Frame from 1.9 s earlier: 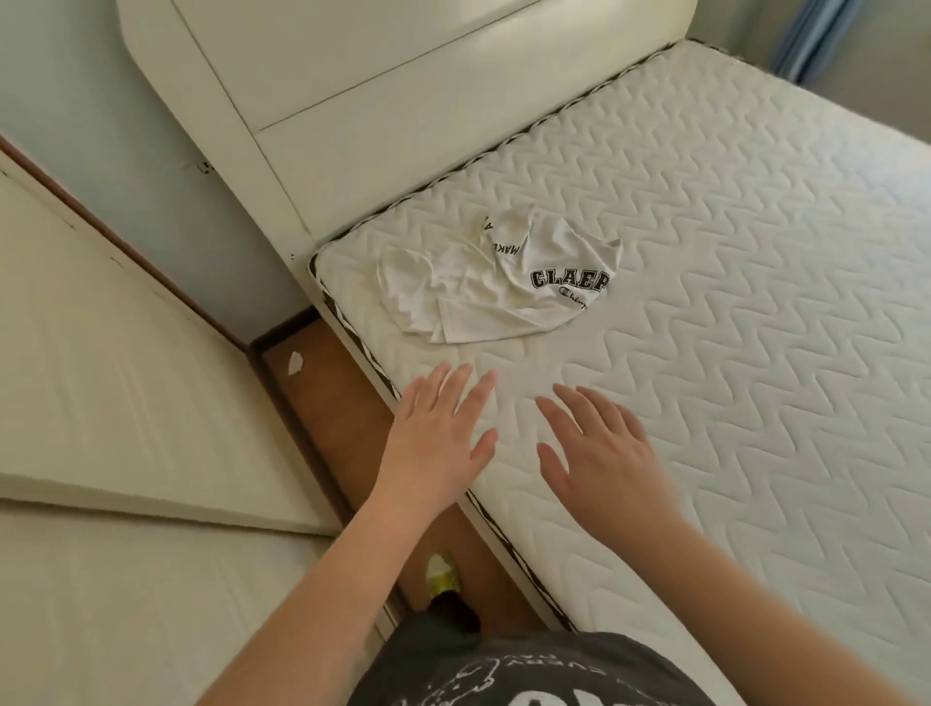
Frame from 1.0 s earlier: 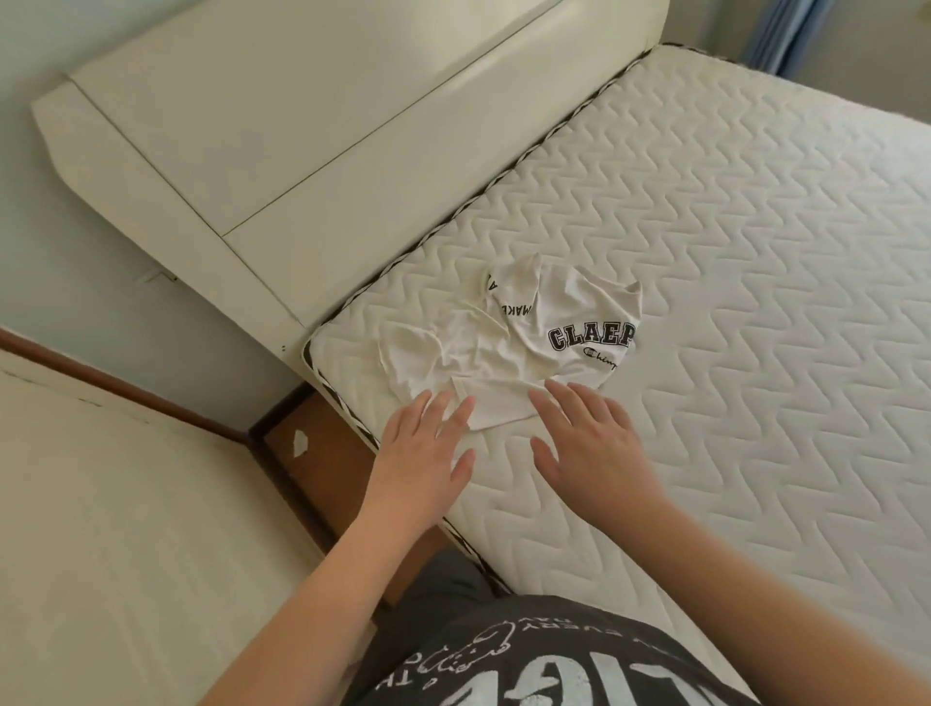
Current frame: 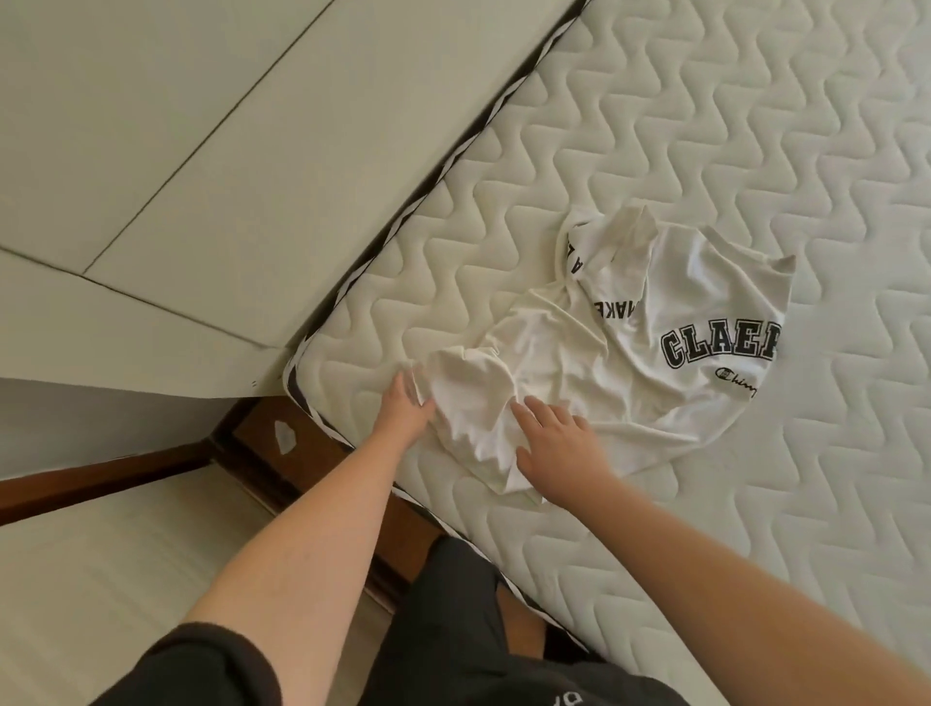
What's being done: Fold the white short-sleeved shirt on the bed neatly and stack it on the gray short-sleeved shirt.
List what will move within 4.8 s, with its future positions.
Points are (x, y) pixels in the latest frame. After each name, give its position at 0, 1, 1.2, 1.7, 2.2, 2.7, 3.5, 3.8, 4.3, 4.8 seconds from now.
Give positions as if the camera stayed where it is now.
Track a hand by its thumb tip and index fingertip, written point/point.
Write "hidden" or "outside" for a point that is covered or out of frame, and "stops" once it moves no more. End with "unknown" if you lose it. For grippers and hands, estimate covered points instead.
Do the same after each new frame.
white short-sleeved shirt with black lettering: (604, 349) (686, 366) (726, 381) (722, 557) (756, 522) (761, 514) (748, 526) (709, 552) (741, 530) (733, 527)
left hand: (436, 398)/(400, 370) (637, 524)/(631, 519) (695, 542)/(667, 544) outside outside/(868, 527) (803, 499)/(773, 473) (927, 645)/(869, 599) outside/(900, 617) (838, 518)/(784, 517) (786, 444)/(809, 436)
right hand: (520, 444)/(517, 399) (742, 448)/(704, 478) outside/(926, 514) outside outside outside outside outside/(900, 586) outside outside

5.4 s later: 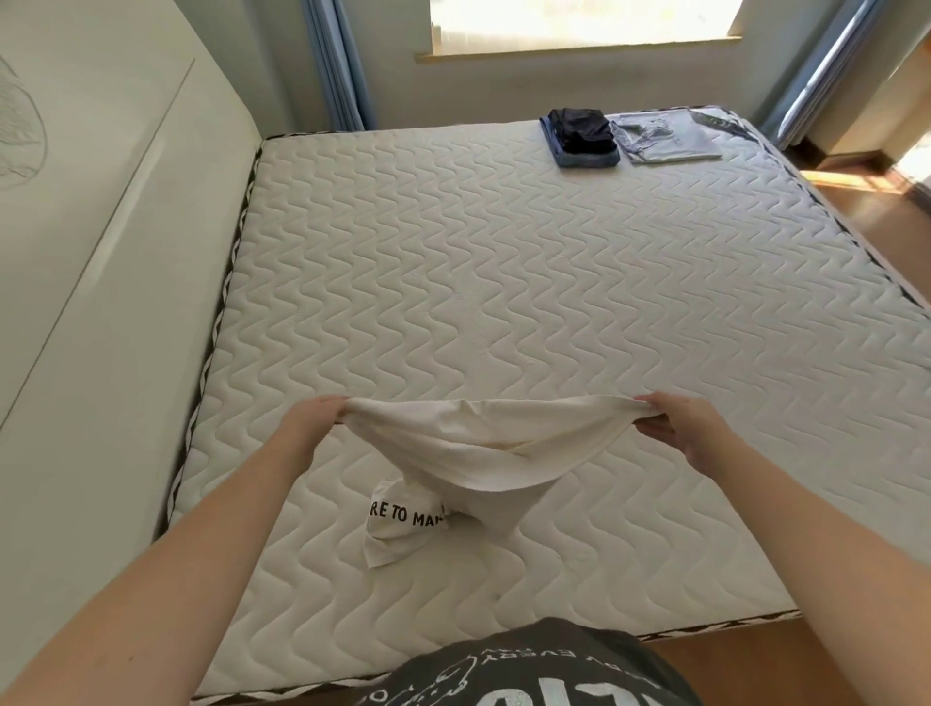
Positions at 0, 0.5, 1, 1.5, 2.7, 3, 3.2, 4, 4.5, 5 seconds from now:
white short-sleeved shirt with black lettering: (480, 459) (451, 335) (469, 162) (474, 360) (476, 462) (476, 467) (476, 467) (474, 461) (485, 444) (483, 456)
left hand: (345, 404)/(358, 405) (313, 210)/(315, 215) (207, 39)/(204, 44) (309, 424)/(316, 431) (340, 624)/(324, 624) (409, 519)/(406, 511) (466, 463)/(465, 448) (527, 384)/(519, 363) stops
right hand: (640, 400)/(634, 404) (620, 211)/(612, 212) (723, 24)/(712, 27) (637, 403)/(633, 411) (636, 597)/(649, 601) (598, 512)/(614, 510) (587, 457)/(599, 455) (577, 374)/(581, 372) (623, 390)/(630, 398) (570, 362)/(581, 353)

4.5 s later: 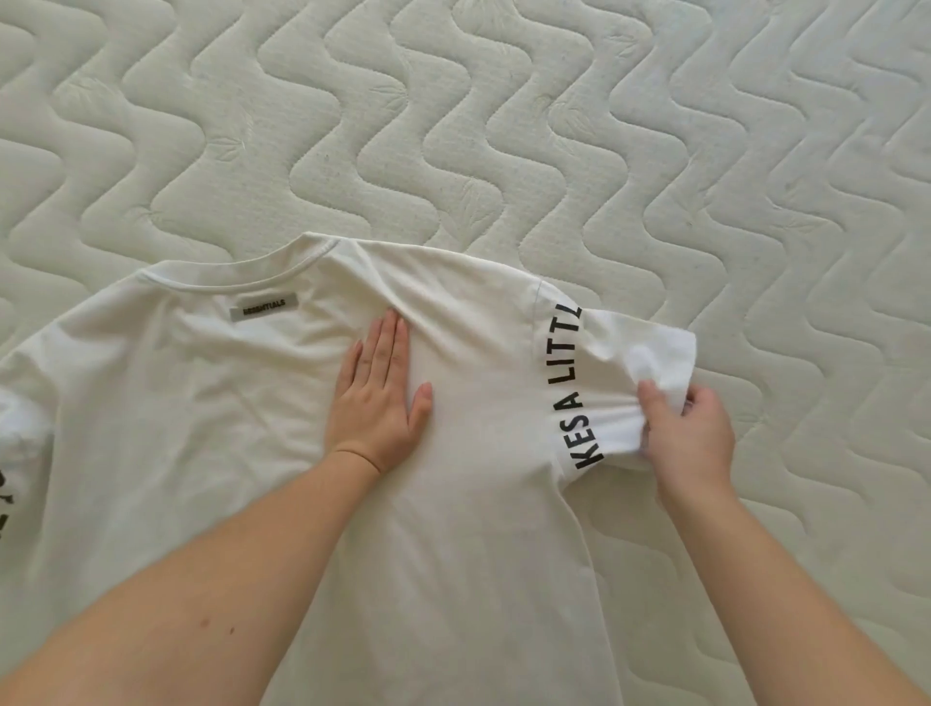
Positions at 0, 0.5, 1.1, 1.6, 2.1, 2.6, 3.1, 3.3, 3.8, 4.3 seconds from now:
white short-sleeved shirt with black lettering: (327, 560) (336, 562) (339, 559) (335, 566) (327, 578) (327, 583) (329, 560) stops
left hand: (423, 381)/(395, 324) (422, 380)/(399, 323) (422, 385)/(420, 328) (421, 386)/(417, 330) (422, 385)/(417, 328) (422, 385)/(416, 328) (425, 387)/(427, 333) (424, 387)/(426, 335) (420, 385)/(395, 323) (421, 382)/(395, 325)
right hand: (642, 378)/(655, 390) (520, 313)/(546, 279) (580, 353)/(612, 342) (679, 350)/(698, 362) (590, 461)/(593, 453) (609, 484)/(600, 503) (584, 390)/(589, 400) (523, 276)/(536, 255) (499, 261)/(503, 247) (370, 273)/(361, 226)

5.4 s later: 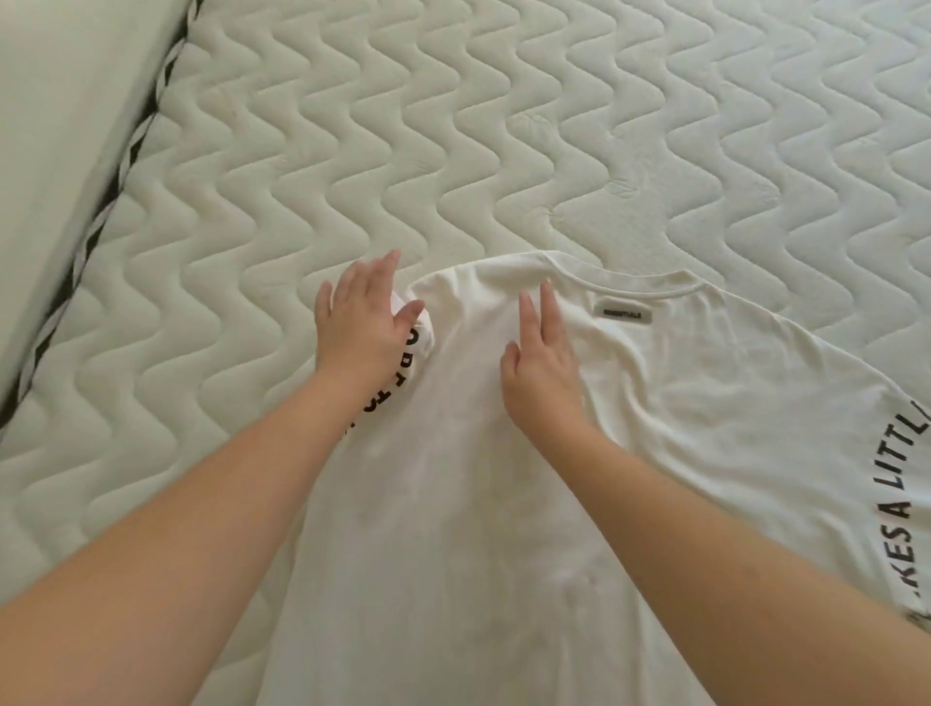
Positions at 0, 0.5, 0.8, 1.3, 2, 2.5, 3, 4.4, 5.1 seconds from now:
white short-sleeved shirt with black lettering: (589, 546) (583, 528) (596, 541) (581, 536) (579, 541) (581, 549) (570, 552) (580, 554) (565, 551)
left hand: (413, 290)/(396, 259) (440, 335)/(419, 303) (377, 369)/(361, 345) (273, 385)/(281, 372) (283, 426)/(264, 398) (291, 447)/(295, 444) (303, 501)/(303, 511) (311, 478)/(323, 479) (250, 364)/(234, 362)
right hand: (517, 341)/(528, 289) (488, 325)/(502, 277) (489, 327)/(493, 282) (489, 328)/(492, 282) (488, 326)/(493, 282) (487, 324)/(491, 278) (349, 348)/(362, 302) (365, 468)/(362, 433) (344, 456)/(366, 421)

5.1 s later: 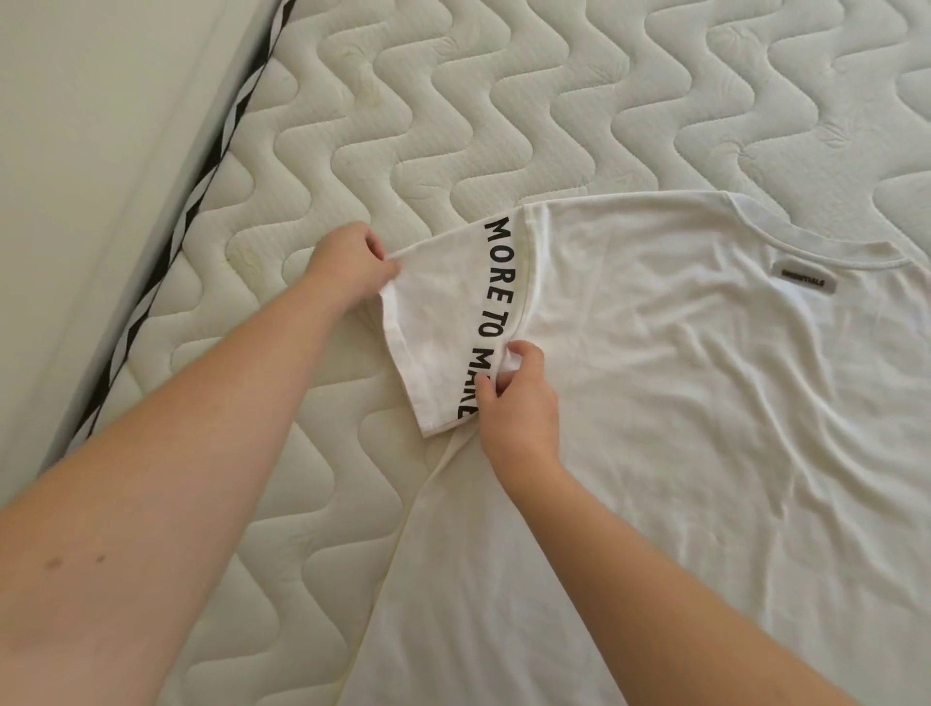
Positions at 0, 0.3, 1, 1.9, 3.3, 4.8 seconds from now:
white short-sleeved shirt with black lettering: (691, 509) (686, 502) (721, 501) (760, 521) (769, 534) (800, 584)
left hand: (396, 265)/(382, 260) (400, 249)/(376, 253) (565, 206)/(554, 209) (633, 236)/(649, 230) (662, 215)/(650, 213) (530, 598)/(511, 564)
right hand: (486, 375)/(508, 344) (474, 372)/(493, 349) (603, 293)/(574, 282) (731, 371)/(730, 361) (778, 383)/(807, 395) (618, 494)/(609, 505)

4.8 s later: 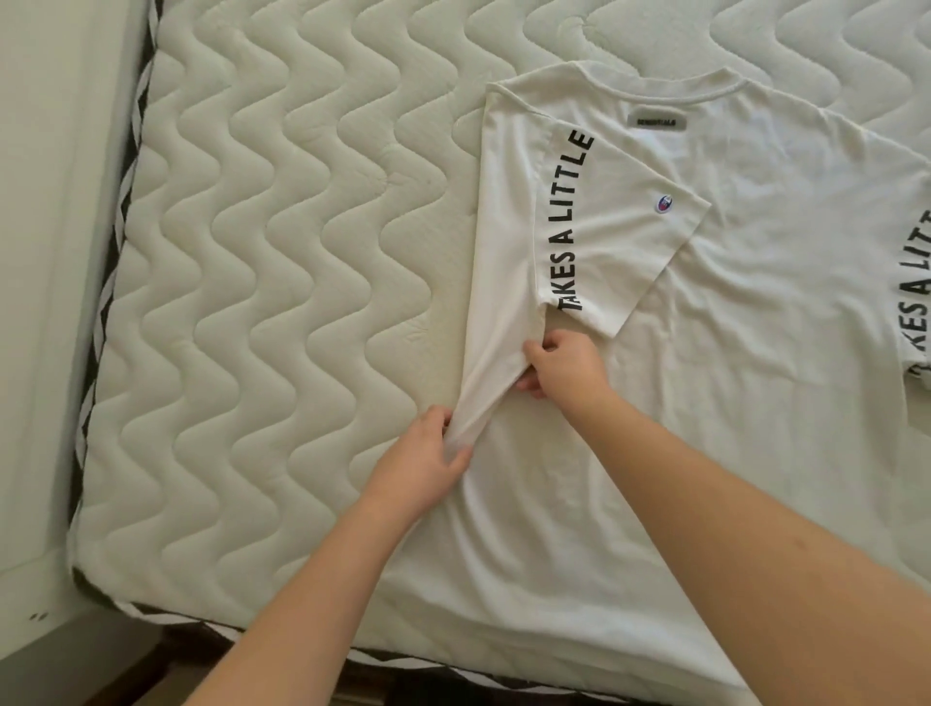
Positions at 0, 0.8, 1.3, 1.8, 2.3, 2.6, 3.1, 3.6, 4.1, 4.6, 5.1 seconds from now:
white short-sleeved shirt with black lettering: (676, 371) (673, 373) (673, 374) (679, 380) (683, 382) (682, 378) (687, 375) (684, 354) (676, 348) (681, 358) (687, 364)
left hand: (470, 443)/(455, 425) (459, 499)/(442, 491) (476, 551)/(456, 535) (465, 599)/(456, 582) (464, 610)/(438, 619) (470, 460)/(455, 448) (479, 309)/(465, 301) (501, 110)/(493, 114) (493, 92)/(486, 104) (586, 342)/(582, 305) (528, 220)/(543, 234)
right hand: (530, 347)/(526, 359) (503, 478)/(520, 461) (502, 558)/(509, 543) (531, 602)/(539, 612) (531, 614)/(557, 628) (541, 449)/(563, 444) (590, 335)/(597, 342) (598, 197)/(624, 147) (604, 160)/(613, 152) (653, 197)/(669, 198) (560, 283)/(548, 261)

